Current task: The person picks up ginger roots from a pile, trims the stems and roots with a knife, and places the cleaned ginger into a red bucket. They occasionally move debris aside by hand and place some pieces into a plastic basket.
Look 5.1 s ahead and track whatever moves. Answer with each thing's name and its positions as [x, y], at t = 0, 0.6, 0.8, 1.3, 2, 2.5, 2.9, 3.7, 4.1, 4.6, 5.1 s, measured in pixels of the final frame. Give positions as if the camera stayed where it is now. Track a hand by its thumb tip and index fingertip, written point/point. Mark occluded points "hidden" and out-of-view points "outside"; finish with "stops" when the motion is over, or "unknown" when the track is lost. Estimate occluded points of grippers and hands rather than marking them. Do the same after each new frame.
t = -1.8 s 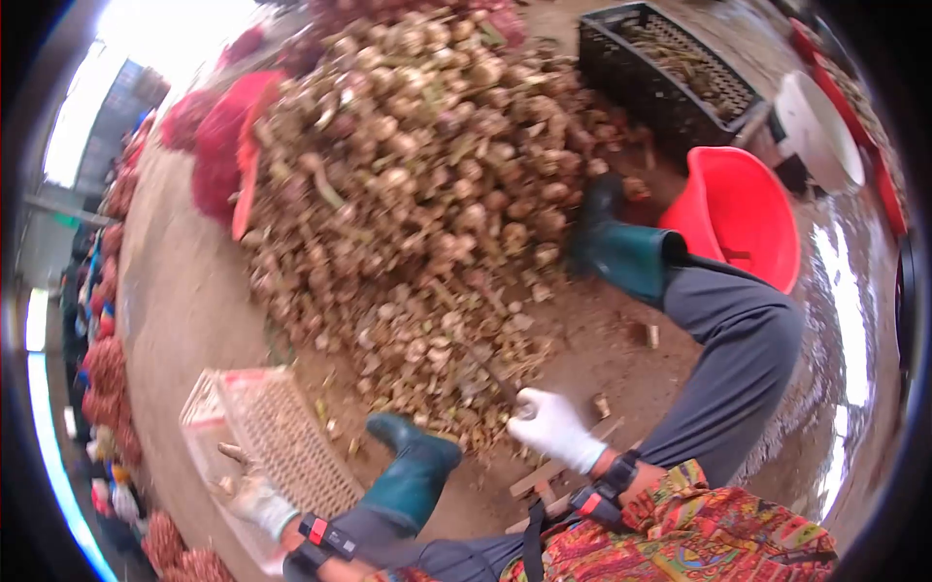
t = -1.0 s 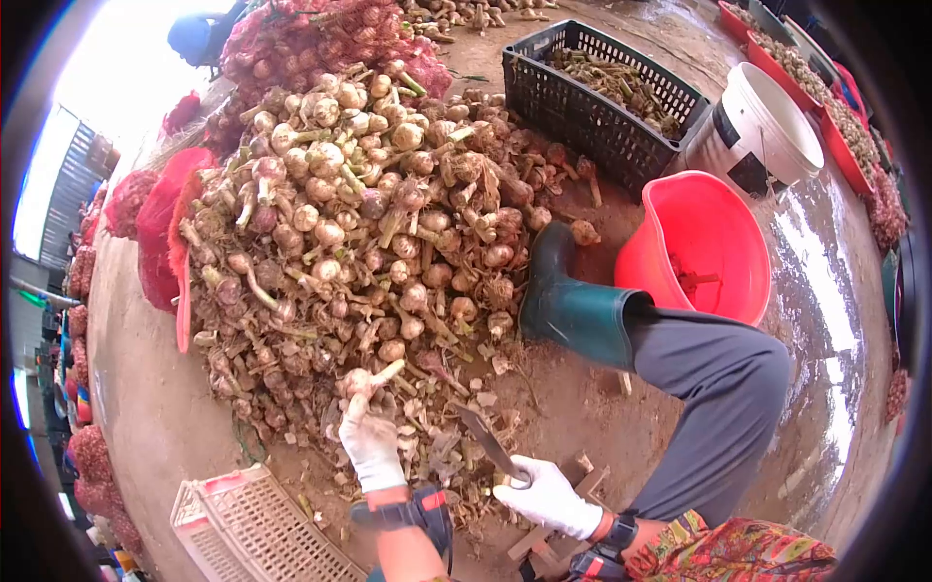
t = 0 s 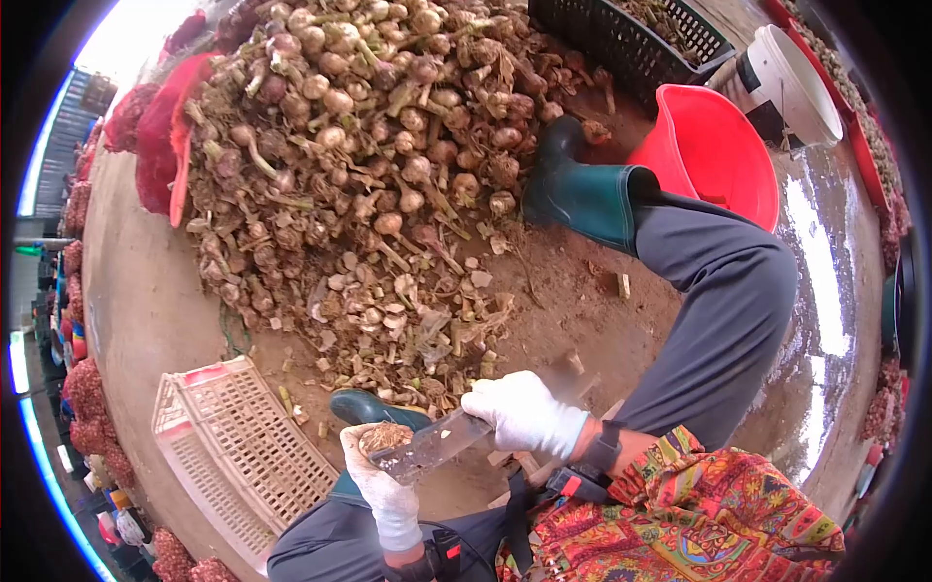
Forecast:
broad-bladed knife: [434, 444] [446, 363] [437, 368] [456, 342] [477, 313] [416, 437] [421, 438] [412, 441] [440, 371] [463, 364] [459, 321]
garlic bulb with pale stalk: [383, 438] [343, 435] [353, 404] [226, 490] hidden hidden hidden hidden hidden hidden hidden
brownish garlic bulb: hidden hidden hidden hidden [378, 259] [355, 419] [375, 417] [374, 422] [360, 420] [381, 395] hidden
left hand: [404, 437]/[375, 429] [385, 447]/[331, 412] [376, 407]/[351, 388] [223, 460]/[213, 437] [395, 293]/[385, 272] [399, 447]/[358, 402] [382, 428]/[375, 408] [405, 422]/[371, 411] [393, 415]/[348, 394] [377, 401]/[384, 389] [266, 359]/[266, 349]
right hand: [485, 431]/[475, 419] [484, 393]/[486, 388] [461, 406]/[475, 400] [482, 393]/[492, 387] [489, 360]/[494, 354] [484, 433]/[481, 420] [481, 429]/[477, 416] [482, 434]/[469, 418] [492, 397]/[490, 385] [479, 388]/[481, 380] [481, 375]/[493, 371]

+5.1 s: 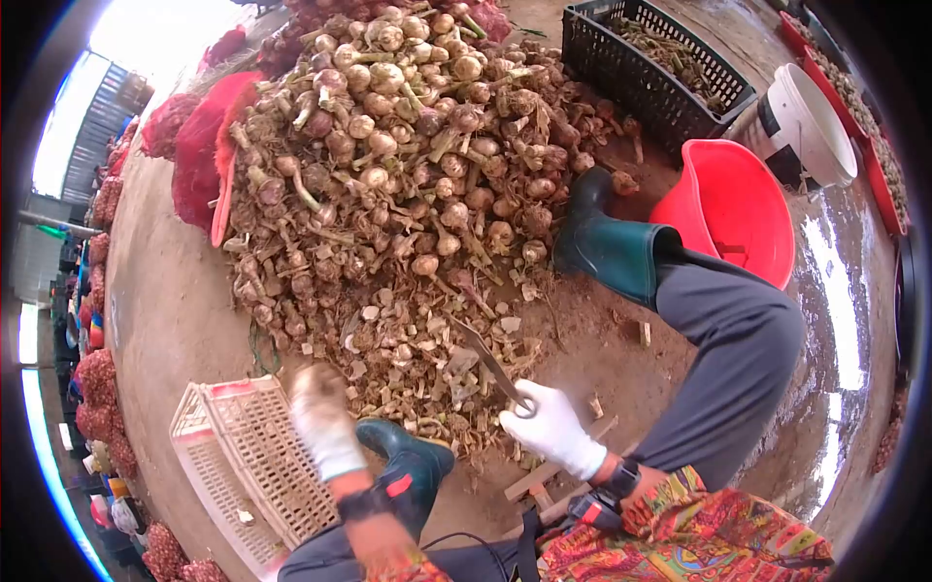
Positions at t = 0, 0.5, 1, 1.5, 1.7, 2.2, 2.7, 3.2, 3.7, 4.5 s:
broad-bladed knife: [492, 365] [546, 339] [595, 313] [569, 310] [545, 321] [442, 496] [461, 444] [460, 408] [474, 385] [485, 362]
small pale garlic bulb: hidden [367, 346] [740, 182] hidden hidden hidden hidden hidden hidden hidden
round cream garlic bulb: [424, 265] [424, 265] [424, 265] [418, 259] [411, 315] [410, 477] [419, 460] [391, 430] [247, 512] hidden
left hand: [304, 385]/[304, 375] [378, 340]/[379, 341] [438, 185]/[428, 180] [424, 257]/[418, 254] [423, 310]/[414, 303] [427, 492]/[403, 463] [435, 464]/[409, 448] [409, 435]/[389, 419] [249, 477]/[250, 461] [451, 386]/[429, 351]
right hand: [509, 416]/[521, 413] [521, 389]/[529, 385] [557, 368]/[562, 369] [536, 358]/[542, 365] [523, 390]/[532, 395] [506, 485]/[502, 473] [511, 447]/[507, 436] [482, 438]/[495, 436] [497, 429]/[507, 422] [524, 388]/[532, 385]

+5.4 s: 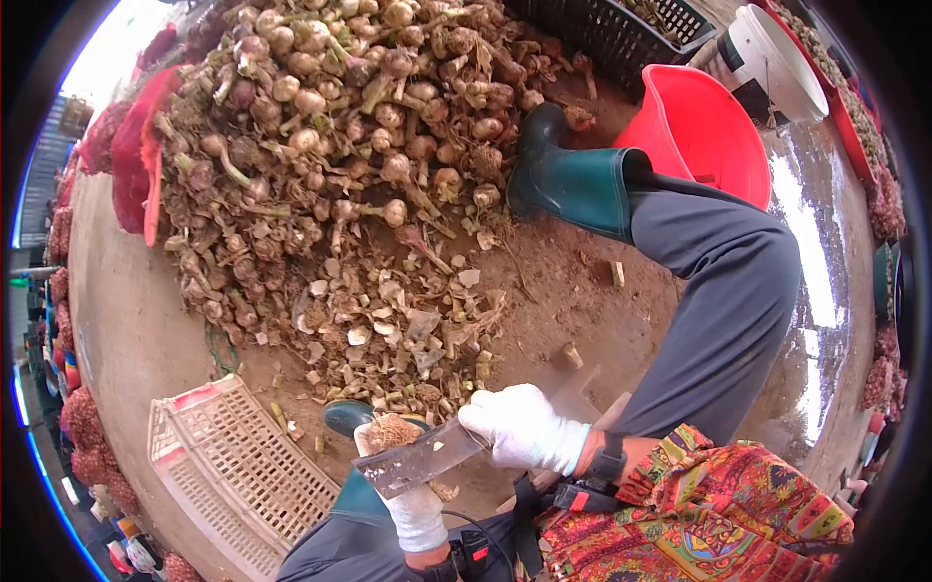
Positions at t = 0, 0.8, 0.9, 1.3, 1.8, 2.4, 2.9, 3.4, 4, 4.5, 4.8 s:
broad-bladed knife: [419, 457] [431, 403] [434, 398] [430, 391] [449, 355] [492, 296] [417, 455] [426, 453] [427, 392] [451, 334] [495, 295]
dirt-covered garlic bulb: [390, 434] [359, 424] [373, 426] [380, 422] [267, 492] hidden hidden hidden hidden hidden hidden
tan garlic bulb with stalk: [393, 212] [393, 212] [393, 212] [393, 212] [393, 212] [381, 213] [367, 436] [379, 441] [366, 417] hidden hidden
pinkish garlic bulb with stalk: [409, 237] [409, 237] [409, 237] [409, 237] [409, 237] [409, 237] [409, 237] [409, 237] [409, 237] [409, 237] [406, 219]
left hand: [375, 451]/[368, 423] [389, 426]/[362, 409] [403, 418]/[369, 403] [400, 415]/[370, 402] [257, 494]/[253, 482] [392, 214]/[377, 202] [403, 453]/[354, 416] [400, 445]/[371, 430] [377, 431]/[360, 404] [345, 281]/[368, 284] [408, 214]/[393, 223]
right hand: [482, 442]/[474, 427] [467, 434]/[476, 427] [465, 425]/[474, 419] [461, 422]/[470, 412] [478, 400]/[484, 392] [484, 343]/[494, 342] [485, 441]/[481, 427] [484, 438]/[472, 422] [460, 414]/[465, 406] [473, 381]/[485, 376] [487, 339]/[500, 345]

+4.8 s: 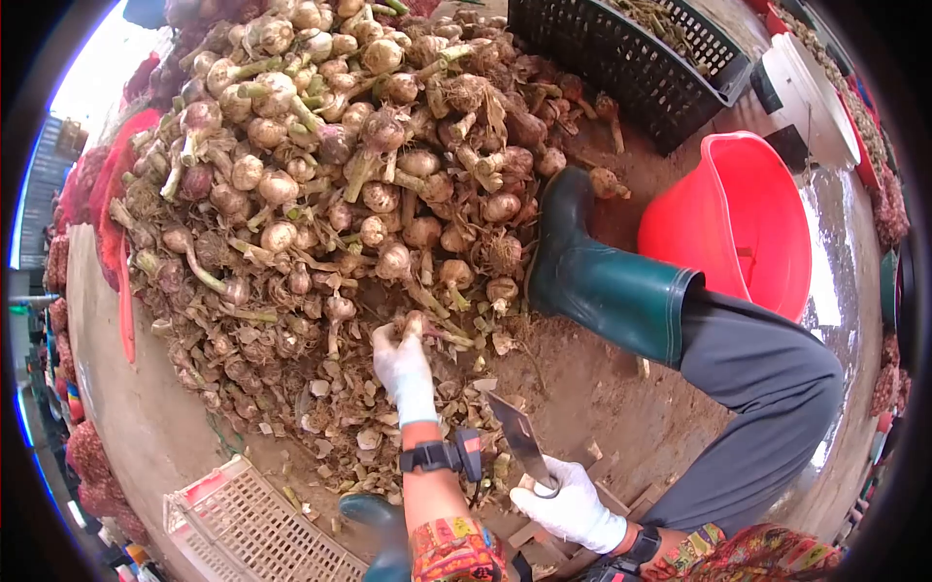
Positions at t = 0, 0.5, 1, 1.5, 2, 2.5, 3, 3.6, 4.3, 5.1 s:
broad-bladed knife: [520, 439] [503, 531] outside [467, 500] [457, 540] outside [464, 534] [477, 496] [494, 447] outside
pinkish garlic bulb with stalk: [411, 324] [381, 541] outside outside [403, 576] outside hidden hidden hidden hidden
large garlic bulb with roots: hidden hidden hidden hidden hidden hidden hidden [233, 296] [361, 435] outside
left hand: [413, 323]/[395, 328] [380, 569]/[385, 542] outside outside outside/[389, 578] outside/[366, 578] [211, 554]/[198, 531] [256, 297]/[220, 281] [418, 446]/[381, 413] outside
right hand: [513, 494]/[526, 492] [526, 552]/[532, 542] outside [524, 514]/[517, 501] [489, 543]/[493, 532] outside [483, 556]/[489, 540] [489, 498]/[503, 495] [520, 504]/[534, 496] outside

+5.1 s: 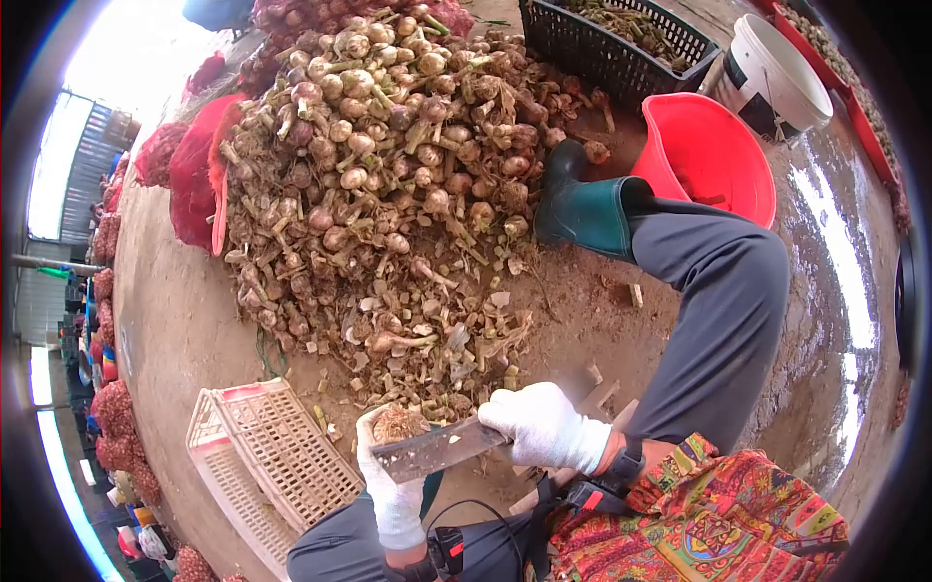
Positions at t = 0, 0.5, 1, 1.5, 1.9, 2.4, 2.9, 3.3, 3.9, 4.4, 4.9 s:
broad-bladed knife: [435, 450] [458, 442] [473, 403] [477, 378] [476, 349] [429, 405] [438, 447] [481, 383] [465, 373] [448, 363] [495, 318]
large garlic bulb with roots: [398, 425] [417, 422] [374, 422] [277, 479] hidden hidden hidden hidden hidden hidden hidden
garlic bulb with curved stalk: [383, 343] [383, 343] [383, 343] [383, 343] [377, 339] [387, 388] [398, 423] [407, 429] [397, 397] hidden hidden
left hand: [417, 430]/[391, 408] [434, 421]/[410, 413] [393, 426]/[380, 407] [279, 467]/[295, 430] [383, 333]/[384, 345] [416, 403]/[379, 378] [431, 424]/[388, 410] [431, 429]/[401, 410] [395, 397]/[394, 385] [335, 334]/[339, 328] [405, 291]/[398, 277]
right hand: [499, 439]/[493, 427] [503, 426]/[493, 414] [484, 414]/[491, 410] [490, 403]/[494, 398] [490, 377]/[503, 374] [482, 409]/[480, 399] [497, 437]/[488, 422] [514, 404]/[511, 394] [493, 402]/[498, 398] [481, 392]/[491, 387] [504, 354]/[512, 354]

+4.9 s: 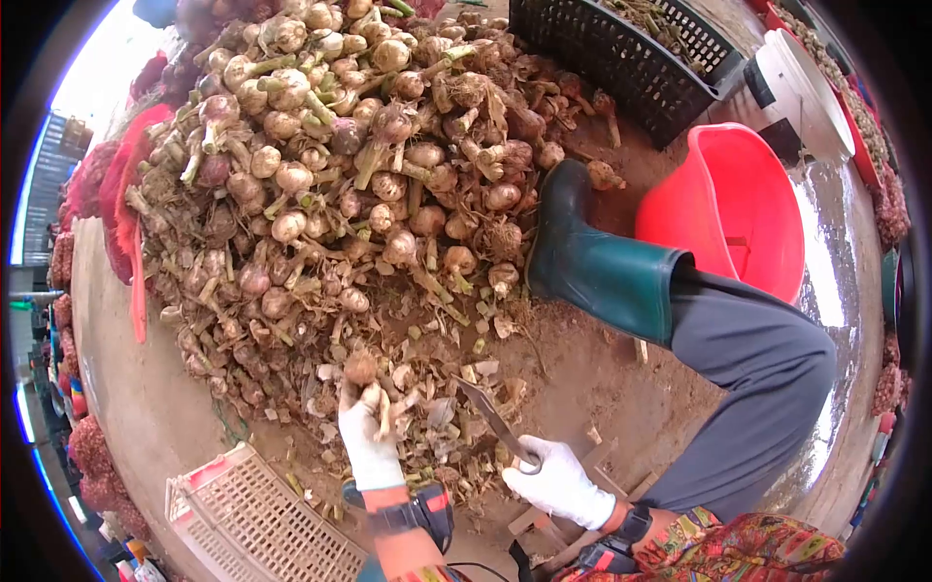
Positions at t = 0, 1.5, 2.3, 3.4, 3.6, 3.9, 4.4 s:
broad-bladed knife: [492, 419] [453, 540] [455, 504] [472, 468] [458, 478] [482, 440] [484, 438]
brown garlic bulb with long stalk: [361, 368] [422, 547] [401, 546] [333, 557] outside hidden hidden
garlic bulb with thick stalk: hidden hidden hidden hidden hidden [252, 305] [336, 392]
left hand: [374, 387]/[362, 365] [438, 558]/[409, 534] [407, 563]/[383, 537] [334, 564]/[322, 551] [237, 578]/[231, 569] [271, 298]/[243, 304] [340, 411]/[329, 394]
right hand: [509, 471]/[514, 458] [511, 530]/[499, 517] [508, 521]/[513, 512] [504, 504]/[507, 496] [494, 521]/[502, 513] [499, 489]/[516, 485] [504, 487]/[515, 478]

